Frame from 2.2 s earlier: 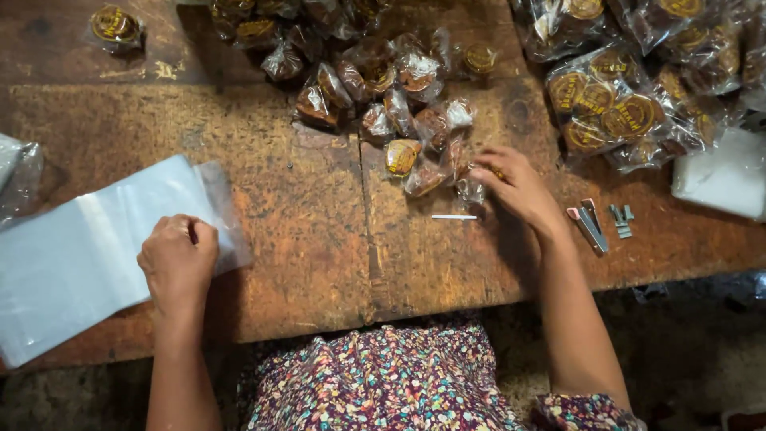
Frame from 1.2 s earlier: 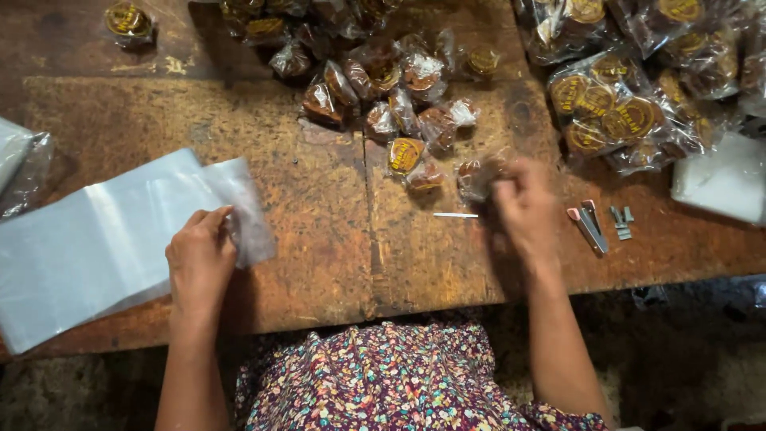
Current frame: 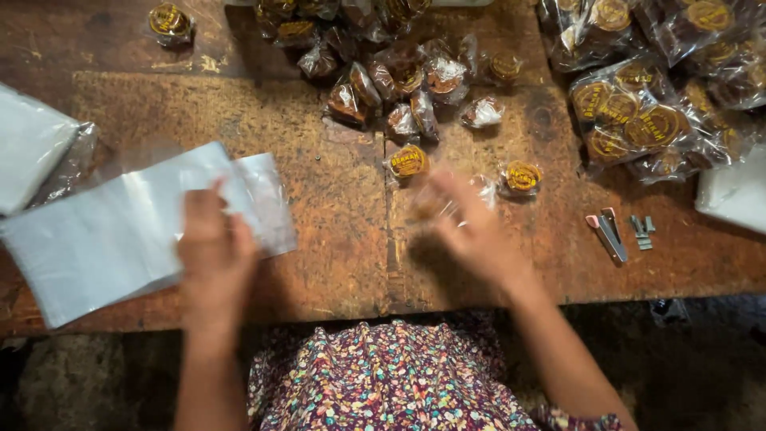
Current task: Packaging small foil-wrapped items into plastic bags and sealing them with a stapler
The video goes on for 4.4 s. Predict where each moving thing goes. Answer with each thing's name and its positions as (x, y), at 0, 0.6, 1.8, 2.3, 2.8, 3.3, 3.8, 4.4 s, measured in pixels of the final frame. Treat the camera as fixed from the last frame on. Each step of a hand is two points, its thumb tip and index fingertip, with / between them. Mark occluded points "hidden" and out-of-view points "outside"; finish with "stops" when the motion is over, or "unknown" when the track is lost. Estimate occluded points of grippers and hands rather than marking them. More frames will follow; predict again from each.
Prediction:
clear plastic bag: (197, 192) (365, 216) (348, 189) (349, 188) (348, 187) (352, 188) (356, 188) (367, 202)
wrapped brown disc with yellow label: (521, 178) (521, 178) (521, 178) (522, 174) (489, 212) (417, 263) (389, 234) (376, 227)
wrapped brown disc with yellow label: (433, 206) (411, 276) (394, 224) (395, 225) (394, 222) (392, 217) (374, 187) (374, 187)
wrapped brown disc: (481, 192) (481, 192) (481, 192) (481, 192) (486, 219) hidden hidden hidden
left hand: (239, 214)/(223, 183) (379, 291)/(396, 229) (385, 271)/(408, 235) (383, 275)/(408, 235) (383, 282)/(408, 236) (384, 289)/(410, 231) (390, 280)/(424, 234) (401, 291)/(437, 251)
right hand: (428, 218)/(423, 176) (408, 274)/(395, 240) (440, 238)/(439, 230) (512, 181)/(532, 157) (477, 228)/(498, 193) (407, 264)/(412, 240) (390, 246)/(387, 233) (397, 237)/(412, 203)

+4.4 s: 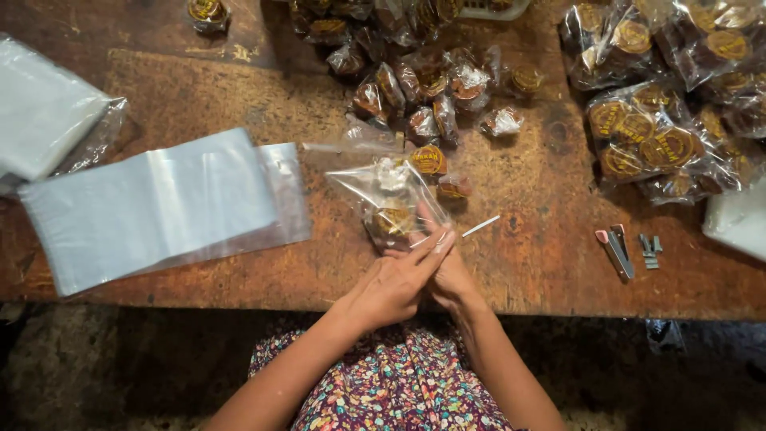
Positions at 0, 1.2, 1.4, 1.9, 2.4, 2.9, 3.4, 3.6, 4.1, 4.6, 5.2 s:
clear plastic bag: (385, 198) (431, 248) (435, 246) (435, 237) (427, 236) (409, 226) (378, 220) (375, 211) stops
wrapped brown disc with yellow label: (391, 224) (382, 231) (385, 224) hidden hidden hidden (338, 149) (342, 158) stops
wrapped brown disc with yellow label: (390, 177) (409, 185) (412, 186) (401, 178) (394, 166) (384, 152) (371, 131) (372, 138) stops
wrapped brown disc: (452, 189) (452, 189) (452, 189) (452, 189) (452, 189) (452, 189) (449, 175) (477, 207) hidden hidden hidden
wrapped brown disc with yellow label: (427, 162) (427, 162) (427, 162) (427, 162) (427, 162) (427, 162) (427, 162) (427, 162) (445, 163) (466, 196) (470, 273)
left hand: (415, 286)/(453, 250) (404, 191)/(411, 171) (408, 194)/(411, 170) (406, 195)/(403, 172) (414, 192)/(403, 165) (393, 168)/(380, 138) (407, 215)/(405, 171) (402, 293)/(400, 269) (395, 279)/(387, 286) (381, 283)/(401, 251) (374, 297)/(408, 240)
right hand: (411, 235)/(426, 204) (402, 222)/(410, 205) (412, 208)/(416, 203) (397, 240)/(398, 217) (448, 299)/(410, 263) (523, 275)/(506, 266) (445, 189)/(443, 164) (467, 214)/(470, 186) (445, 186)/(457, 171) (468, 207)/(466, 191) (469, 282)/(450, 243)

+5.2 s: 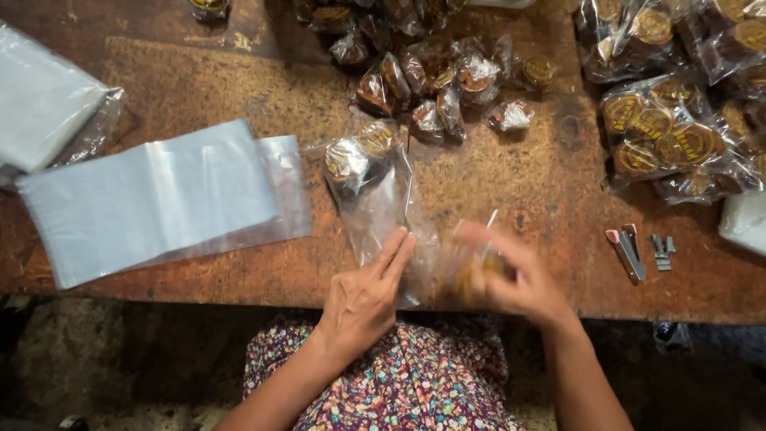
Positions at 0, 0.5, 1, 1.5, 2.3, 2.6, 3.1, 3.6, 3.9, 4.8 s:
clear plastic bag: (378, 206) (387, 196) (386, 195) (401, 214) (395, 221) (397, 226) (394, 212) (398, 196) (390, 189) (382, 192)
wrapped brown disc with yellow label: (476, 275) (400, 252) (397, 214) hidden hidden hidden hidden hidden (382, 170) (382, 170)
wrapped brown disc: (426, 120) (426, 120) (426, 120) (426, 120) (426, 120) (426, 120) (464, 162) hidden hidden hidden
wrapped brown disc with yellow label: (450, 114) (450, 114) (450, 114) (450, 114) (450, 114) (450, 114) (490, 146) (472, 162) (481, 181) (399, 240)
left hand: (377, 294)/(412, 236) (419, 285)/(447, 248) (426, 288)/(455, 252) (403, 193)/(406, 163) (394, 187)/(397, 153) (395, 187)/(398, 155) (397, 179)/(396, 140) (413, 185)/(411, 133) (432, 277)/(436, 272) (410, 284)/(430, 242)
right hand: (475, 281)/(456, 240) (410, 256)/(415, 223) (401, 222)/(396, 208) (390, 195)/(396, 208) (378, 241)/(375, 238) (441, 188)/(429, 157) (461, 173)/(471, 144) (468, 179)/(475, 148) (470, 194)/(489, 148) (406, 242)/(403, 226)

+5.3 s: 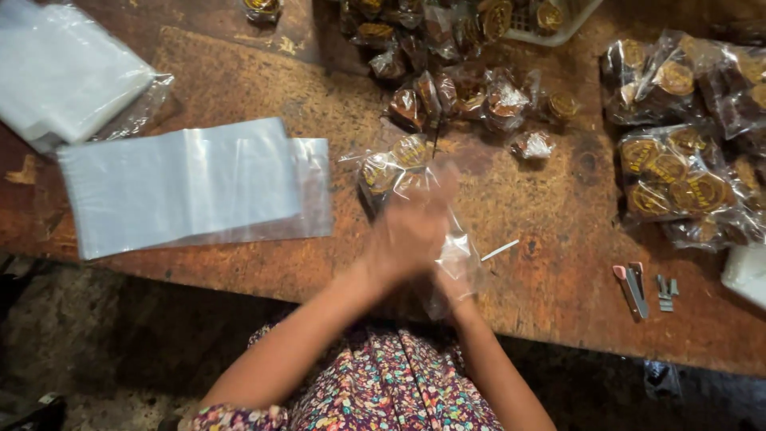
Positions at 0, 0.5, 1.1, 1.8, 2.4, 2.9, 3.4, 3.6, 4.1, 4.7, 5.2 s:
wrapped brown disc with yellow label: (505, 104) (505, 104) (501, 99) (511, 245) (514, 240) (510, 265) (510, 299) (490, 309) (533, 258) (484, 243) (449, 232)
wrapped brown disc: (533, 146) (533, 146) (537, 169) (543, 195) (566, 216) stops
left hand: (446, 227)/(448, 190) (437, 212)/(428, 162) (436, 209)/(428, 160) (437, 210)/(430, 161) (437, 210)/(430, 162) (455, 211)/(429, 158) (450, 286)/(442, 293) (475, 293)/(466, 275) (452, 280)/(447, 287) (450, 279)/(471, 247) (462, 295)/(486, 266)
right hand: (415, 238)/(417, 219) (456, 289)/(443, 294) (472, 120)/(506, 72) (549, 210)/(553, 184) (526, 241)/(521, 217) (503, 287)/(515, 243) (519, 306)/(507, 284) (504, 318)/(475, 278) (524, 272)/(550, 242) (457, 269)/(467, 241) (457, 254)/(463, 234)

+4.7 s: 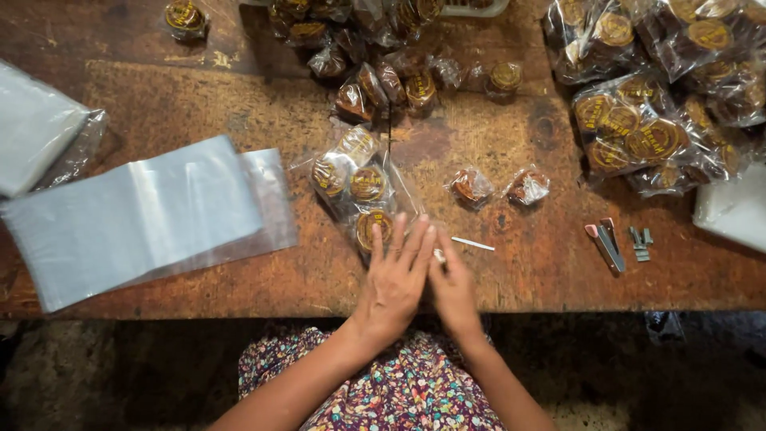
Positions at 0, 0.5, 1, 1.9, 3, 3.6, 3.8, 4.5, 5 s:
clear plastic bag: (376, 210) (374, 209) (383, 214) (380, 208) (365, 206) (382, 212) (390, 218) (388, 214) (385, 212)
wrapped brown disc with yellow label: (373, 229) (373, 229) hidden hidden (355, 219) (386, 236) (395, 242) (390, 230) hidden
wrapped brown disc with yellow label: (451, 227) (416, 222) (419, 210) (402, 186) (388, 189) (393, 194) (397, 201) hidden hidden
left hand: (419, 269)/(432, 234) (435, 283)/(453, 250) (415, 245)/(425, 205) (415, 238)/(425, 200) (404, 279)/(399, 277) (363, 212)/(323, 187) (410, 243)/(369, 180) (412, 253)/(408, 198) (410, 236)/(407, 191)
right hand: (426, 257)/(432, 227) (426, 242)/(431, 221) (431, 237)/(432, 228) (418, 206)/(412, 217) (373, 229)/(375, 228) (407, 246)/(405, 242) (424, 258)/(423, 238) (415, 216)/(419, 214) (409, 197)/(414, 196)

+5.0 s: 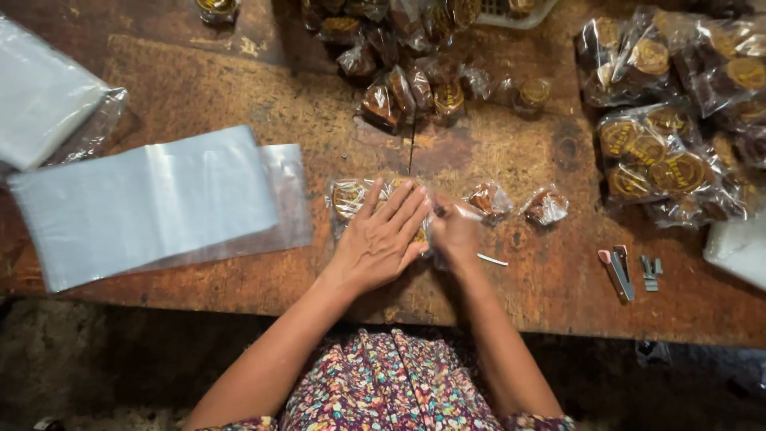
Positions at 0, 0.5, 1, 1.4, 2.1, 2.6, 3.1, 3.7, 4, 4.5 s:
clear plastic bag: (405, 220) (419, 221) (419, 226) (465, 252) (475, 280) (485, 283) (481, 271) (471, 291) (476, 285) (479, 282)
left hand: (431, 249)/(431, 203) (432, 247)/(430, 203) (429, 247)/(435, 203) (436, 272)/(437, 231) (422, 257)/(446, 263) (469, 275)/(474, 272) (467, 275)/(463, 276) (465, 289)/(474, 281) (465, 289)/(460, 290) (473, 292)/(453, 299)
right hand: (428, 207)/(432, 205) (525, 209)/(448, 187) (484, 204)/(452, 188) (567, 269)/(566, 268) (548, 313)/(588, 244) (527, 294)/(515, 279) (494, 287)/(495, 258) (472, 279)/(488, 279) (485, 329)/(481, 288) (507, 289)/(493, 282)

